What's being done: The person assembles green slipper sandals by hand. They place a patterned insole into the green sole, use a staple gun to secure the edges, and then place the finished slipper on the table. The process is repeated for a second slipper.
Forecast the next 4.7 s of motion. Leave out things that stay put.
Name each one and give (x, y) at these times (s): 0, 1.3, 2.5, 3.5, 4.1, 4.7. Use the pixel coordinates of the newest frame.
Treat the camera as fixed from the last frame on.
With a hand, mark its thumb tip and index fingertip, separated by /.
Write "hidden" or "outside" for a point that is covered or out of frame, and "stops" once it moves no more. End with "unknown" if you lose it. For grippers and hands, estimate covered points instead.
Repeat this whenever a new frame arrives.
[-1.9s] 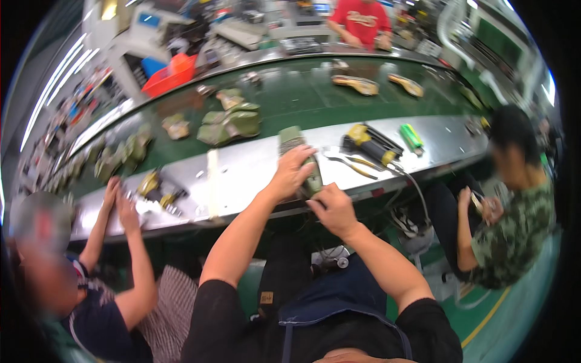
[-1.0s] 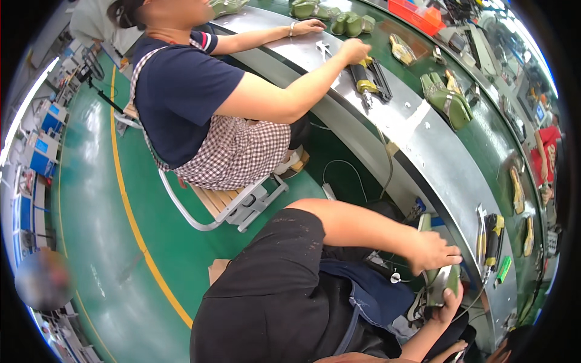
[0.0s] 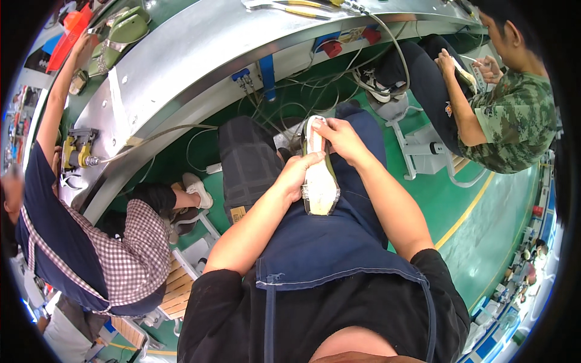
green shoe last with glitter-strap sandal: (319, 168) (310, 162) stops
left hand: (320, 153)/(325, 158) (302, 130)/(302, 119) (304, 124)/(302, 123) (313, 164)/(303, 149) (311, 169)/(305, 159) (314, 170)/(308, 161)
right hand: (315, 123)/(315, 133) (316, 130)/(315, 118) (318, 134)/(312, 123) (307, 155)/(310, 151) (299, 160)/(302, 169) (267, 24)/outside

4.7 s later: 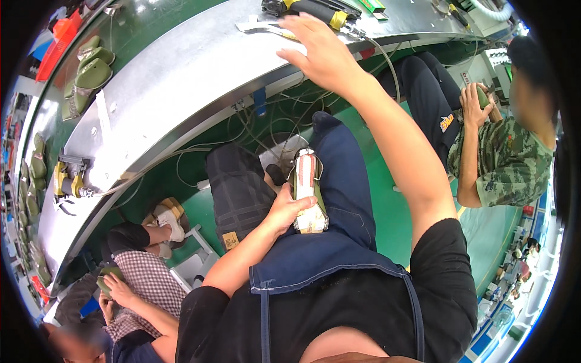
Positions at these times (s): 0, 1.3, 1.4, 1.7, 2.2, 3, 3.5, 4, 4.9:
yellow-handled lasting pliers: (272, 30) (348, 194) (348, 194) (347, 197) (344, 201) (336, 203) (333, 208) (333, 200) (321, 196)
left hand: (314, 199)/(305, 187) (316, 198)/(305, 176) (317, 198)/(305, 176) (317, 199)/(306, 177) (319, 201)/(307, 178) (317, 201)/(307, 182) (317, 183)/(307, 190) (315, 186)/(307, 191) (317, 204)/(312, 194)
right hand: (278, 53)/(287, 22) (354, 205)/(354, 194) (354, 204)/(354, 194) (356, 206)/(357, 200) (356, 212)/(355, 206) (349, 215)/(349, 209) (343, 216)/(346, 209) (344, 214)/(335, 193) (331, 207)/(315, 179)

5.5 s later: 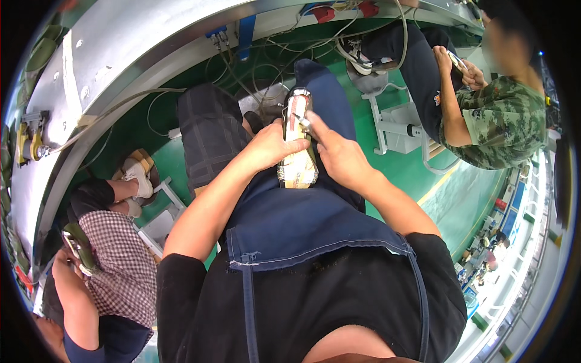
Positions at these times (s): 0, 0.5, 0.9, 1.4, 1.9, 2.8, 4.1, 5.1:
yellow-handled lasting pliers: (314, 133) (321, 130) (323, 126) (325, 131) (326, 133) (322, 133) hidden hidden
yellow and black pneumatic staple gun: hidden hidden hidden hidden hidden hidden outside (329, 113)
left hand: (307, 146)/(295, 127) (305, 142)/(280, 112) (281, 107)/(283, 94) (296, 72)/(319, 92) (295, 76)/(318, 95) (293, 111)/(306, 120) (297, 118)/(297, 125) (303, 132)/(303, 122)
right hand: (321, 148)/(314, 119) (341, 138)/(325, 130) (335, 137)/(330, 124) (346, 143)/(329, 129) (349, 140)/(335, 131) (337, 138)/(334, 129) outside (348, 140)/(341, 127)

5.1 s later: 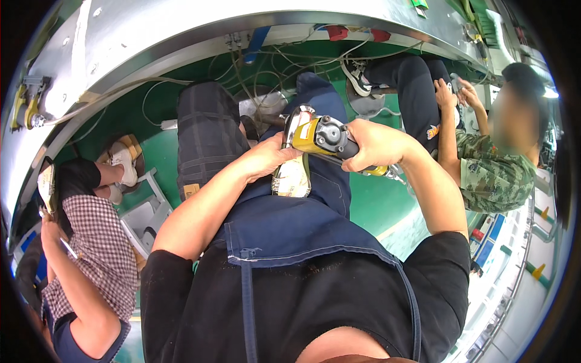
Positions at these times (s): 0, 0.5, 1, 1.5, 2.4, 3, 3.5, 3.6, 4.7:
green shoe last with glitter-strap sandal: (293, 156) (298, 153) (306, 146) (307, 142) (304, 142) (327, 126) (344, 152) (343, 145) (387, 134)
yellow and black pneumatic staple gun: (334, 141) (357, 152) (363, 146) (404, 22) hidden hidden hidden hidden hidden
left hand: (304, 151)/(303, 140) (306, 163)/(303, 145) (313, 157)/(309, 140) (314, 149)/(310, 137) (312, 139)/(309, 137) (330, 157)/(315, 68) (326, 162)/(324, 75) (327, 161)/(322, 73) (347, 172)/(359, 163)
right hand: (349, 170)/(343, 155) (364, 180)/(360, 166) (370, 175)/(365, 160) (396, 37)/(402, 23) (328, 3)/outside (349, 175)/(369, 147) (338, 199)/(362, 189) (337, 195)/(360, 184) (333, 137)/(402, 83)

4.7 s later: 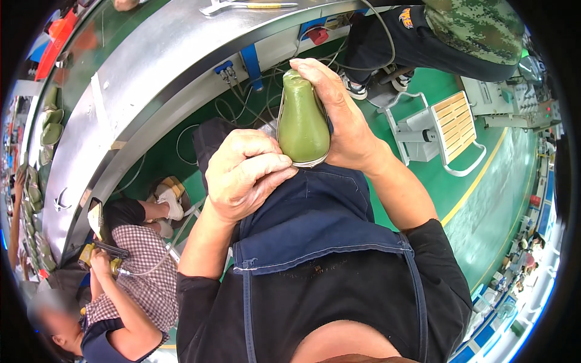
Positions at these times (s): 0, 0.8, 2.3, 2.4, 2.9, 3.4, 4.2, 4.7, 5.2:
green shoe last with glitter-strap sandal: (302, 121) (293, 113) (260, 131) (255, 122) (99, 88) (88, 97) stops
left hand: (297, 169)/(289, 157) (294, 159)/(276, 135) (240, 140)/(254, 100) (249, 140)/(255, 99) (98, 111)/(98, 97) (104, 80)/(77, 76) outside/(121, 1) outside outside
right hand: (288, 140)/(301, 66) (282, 156)/(288, 68) (281, 153)/(256, 97) (274, 132)/(231, 98) (217, 37)/outside (225, 13)/outside (223, 12)/outside (224, 18)/(215, 2) (221, 13)/(216, 1)

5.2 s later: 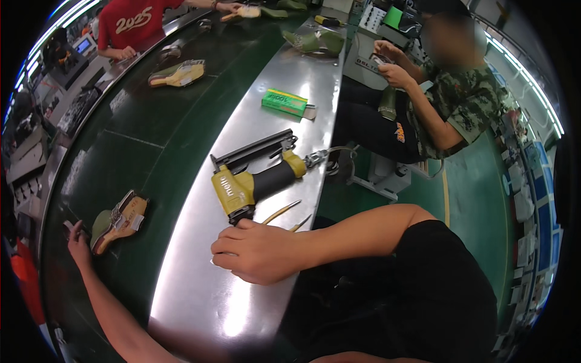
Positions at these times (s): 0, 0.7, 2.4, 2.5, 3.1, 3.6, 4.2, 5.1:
green shoe last with glitter-strap sandal: (118, 222) (119, 234) outside outside outside outside outside outside
metallic heel piece with ankle strap loop: (71, 227) (87, 299) outside hidden outside outside outside outside
left hand: (77, 236)/(76, 224) (116, 274)/(95, 259) outside outside outside outside outside outside
right hand: (237, 271)/(220, 264) (229, 270)/(221, 264) (297, 346)/(256, 321) (293, 342)/(247, 311) (302, 358)/outside (292, 357)/(292, 362) (295, 357)/(298, 359) outside

